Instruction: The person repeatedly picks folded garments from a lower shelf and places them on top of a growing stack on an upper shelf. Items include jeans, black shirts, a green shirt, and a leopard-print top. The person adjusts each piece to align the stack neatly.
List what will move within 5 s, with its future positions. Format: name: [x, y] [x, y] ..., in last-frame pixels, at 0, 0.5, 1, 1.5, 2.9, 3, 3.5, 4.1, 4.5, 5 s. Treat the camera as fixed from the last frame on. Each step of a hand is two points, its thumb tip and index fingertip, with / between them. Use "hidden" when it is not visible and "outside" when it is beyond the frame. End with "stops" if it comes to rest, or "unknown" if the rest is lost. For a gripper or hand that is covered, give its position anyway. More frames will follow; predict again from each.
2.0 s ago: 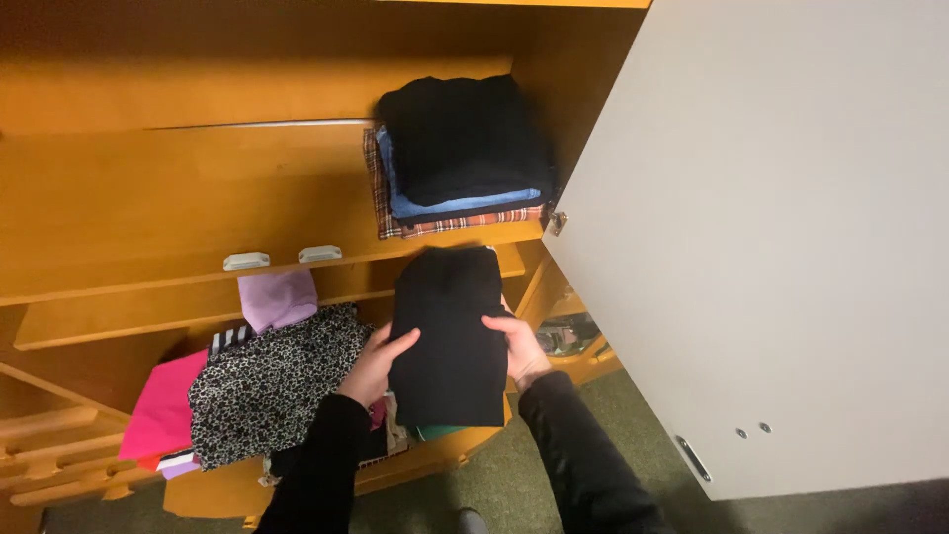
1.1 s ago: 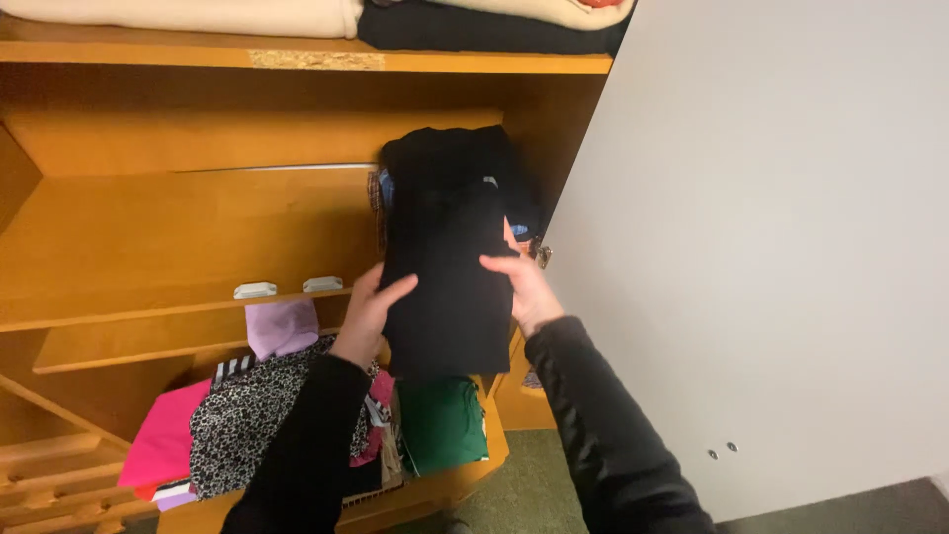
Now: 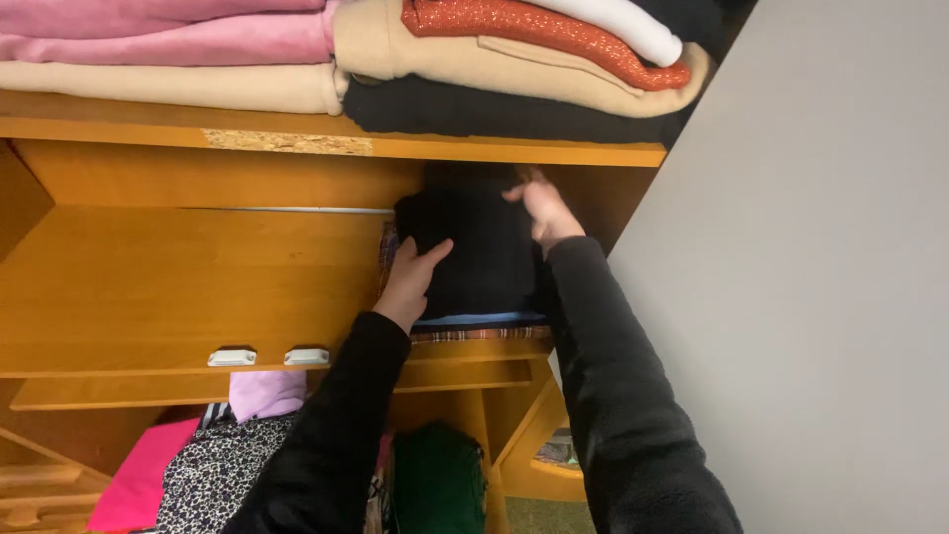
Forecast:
folded black garment: [474, 242] [479, 248] [473, 241] [487, 239] [475, 223] [474, 224] [477, 248] [492, 245] stops
left hand: [465, 230]/[415, 236] [465, 236]/[417, 243] [450, 214]/[409, 226] [444, 256]/[419, 218] [469, 233]/[446, 215] [468, 233]/[442, 216] [446, 243]/[432, 220] [458, 281]/[475, 254] [452, 288]/[474, 268] [440, 293]/[435, 279]
right hand: [504, 194]/[516, 182] [497, 210]/[529, 176] [510, 227]/[544, 205] [532, 250]/[548, 222] [480, 234]/[488, 211] [478, 233]/[489, 210] [513, 263]/[531, 225] [532, 295]/[517, 261] [538, 293]/[524, 266] [547, 302]/[543, 273]

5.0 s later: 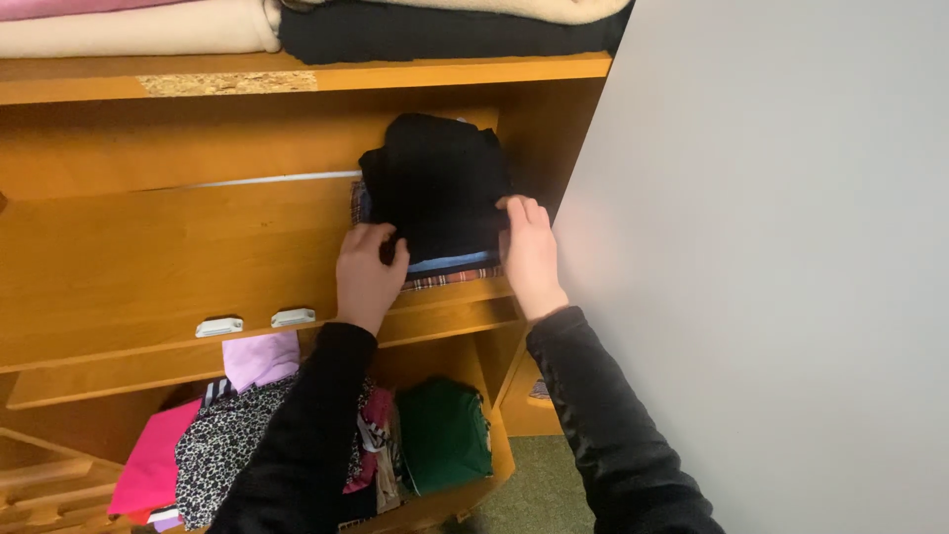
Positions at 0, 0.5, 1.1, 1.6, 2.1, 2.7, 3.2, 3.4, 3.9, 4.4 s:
left hand: [400, 240]/[394, 227] [389, 242]/[387, 240] [389, 248]/[385, 240] [404, 244]/[413, 219] [384, 262]/[396, 242] [383, 312]/[390, 302] [390, 346]/[394, 336] [391, 356]/[397, 347] [394, 386]/[400, 377] [407, 414]/[412, 403]
right hand: [508, 237]/[499, 207] [508, 239]/[503, 226] [505, 234]/[498, 221] [497, 230]/[487, 223] [506, 250]/[497, 236] [490, 295]/[484, 286] [474, 334]/[469, 327] [471, 351]/[461, 346] [471, 389]/[460, 384] [455, 403]/[460, 390]

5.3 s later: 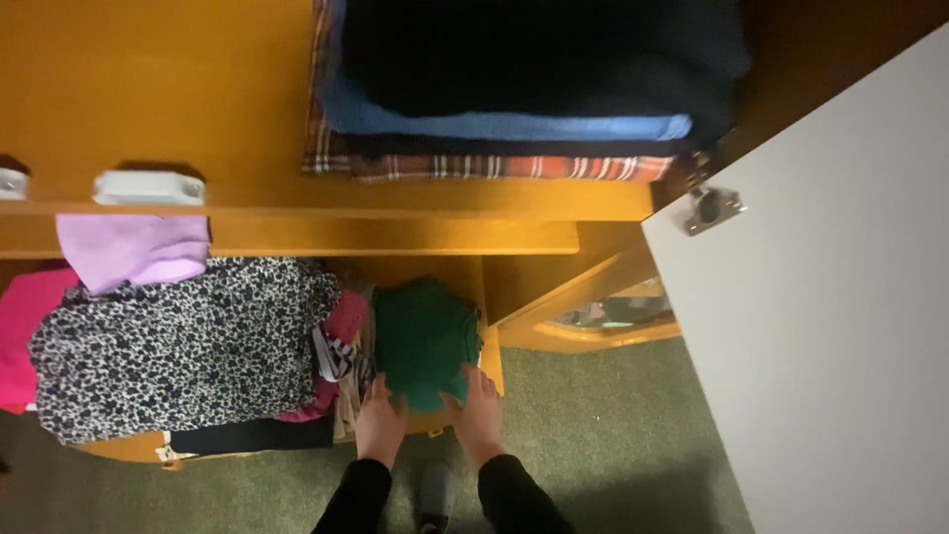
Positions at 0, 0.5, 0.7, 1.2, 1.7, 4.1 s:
green shirt with white piping: [426, 341] [426, 341] [426, 341] [444, 352] [445, 347] [445, 392]
left hand: [404, 398]/[384, 374] [425, 421]/[418, 434] [429, 421]/[409, 432] [434, 409]/[418, 418] [418, 432]/[412, 394] [410, 395]/[396, 375]
right hand: [442, 394]/[463, 369] [453, 410]/[484, 390] [460, 419]/[498, 398] [470, 393]/[498, 401] [476, 369]/[487, 363] [493, 408]/[483, 382]

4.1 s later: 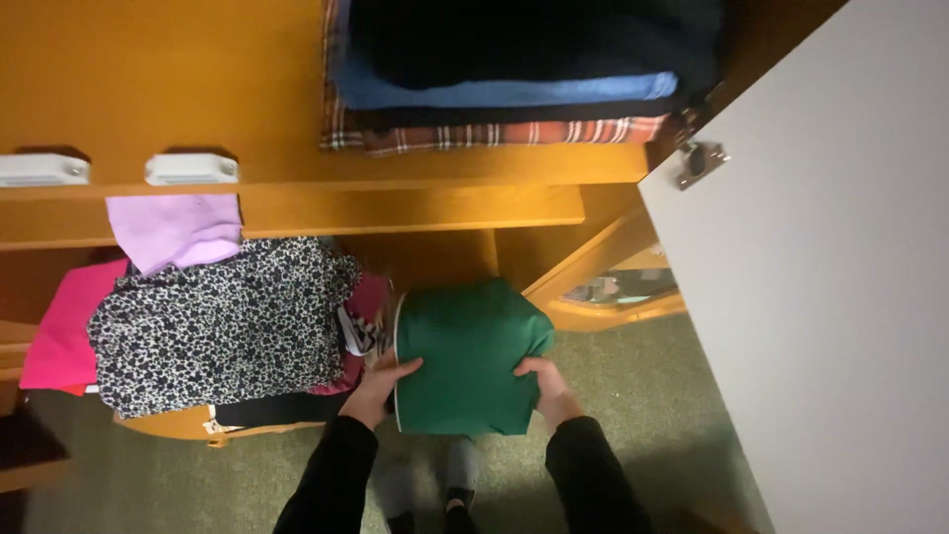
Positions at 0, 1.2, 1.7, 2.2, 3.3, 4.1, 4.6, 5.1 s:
green shirt with white piping: [467, 359] [453, 389] [445, 413] outside outside outside outside outside
left hand: [434, 359]/[420, 344] [411, 417]/[389, 334] [366, 444]/[360, 342] [283, 509]/[285, 351] outside outside outside outside
right hand: [514, 374]/[504, 351] [513, 396]/[507, 340] [543, 401]/[543, 318] [644, 415]/[561, 325] outside outside outside outside

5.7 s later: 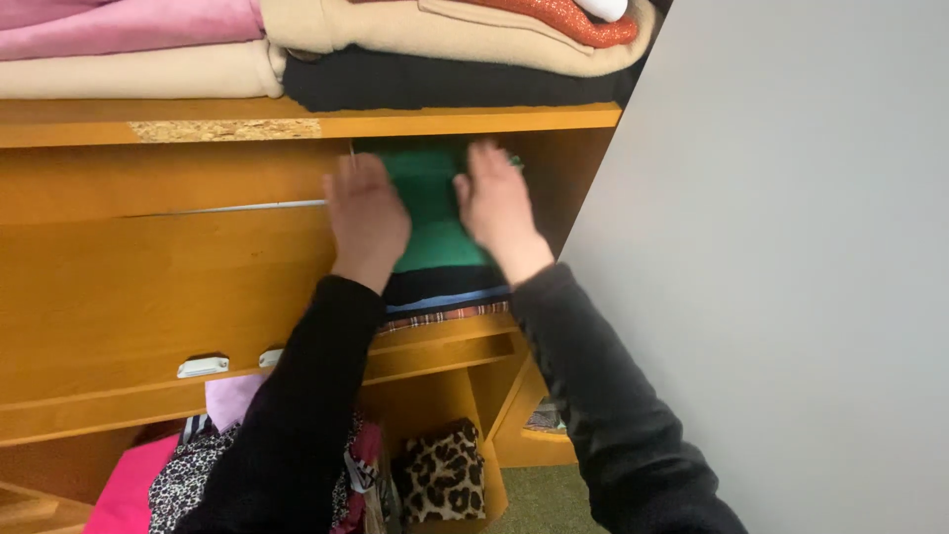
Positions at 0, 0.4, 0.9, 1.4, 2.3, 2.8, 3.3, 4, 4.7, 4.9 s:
green shirt with white piping: [433, 206] [433, 206] [433, 206] [433, 206] [433, 206] [433, 206] [433, 210] [437, 213] [432, 230] [428, 233]
left hand: [386, 197]/[372, 159] [434, 218]/[417, 192] [362, 207]/[349, 182] [419, 167]/[420, 167] [372, 177]/[343, 189] [427, 210]/[405, 184] [397, 246]/[366, 226] [396, 244]/[385, 242] [374, 300]/[371, 294] [376, 320]/[373, 311]
right hand: [460, 180]/[471, 149] [444, 225]/[463, 193] [472, 205]/[500, 182] [431, 169]/[435, 173] [467, 160]/[490, 166] [435, 213]/[444, 185] [490, 229]/[497, 196] [524, 269]/[512, 242] [514, 308]/[513, 261] [503, 329]/[517, 267]

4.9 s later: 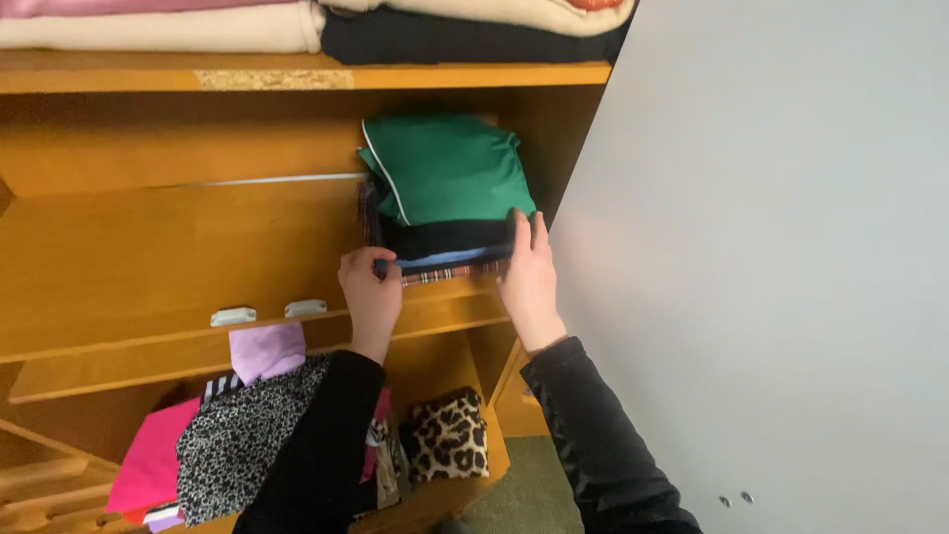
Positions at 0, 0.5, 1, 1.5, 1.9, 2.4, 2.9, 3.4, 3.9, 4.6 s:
left hand: [392, 269]/[389, 260] [401, 311]/[400, 301] [402, 367]/[406, 361] [404, 393]/[421, 405] [421, 438]/[425, 435] [426, 457]/[421, 439] [445, 458]/[418, 446] [442, 454]/[426, 456] [438, 459]/[435, 455] [449, 425]/[433, 428]
right hand: [508, 272]/[519, 213] [487, 310]/[497, 258] [470, 364]/[468, 330] [451, 394]/[468, 385] [461, 416]/[470, 404] [469, 441]/[478, 426] [474, 454]/[490, 435] [463, 450]/[485, 443] [479, 452]/[491, 464] [475, 426]/[479, 433]

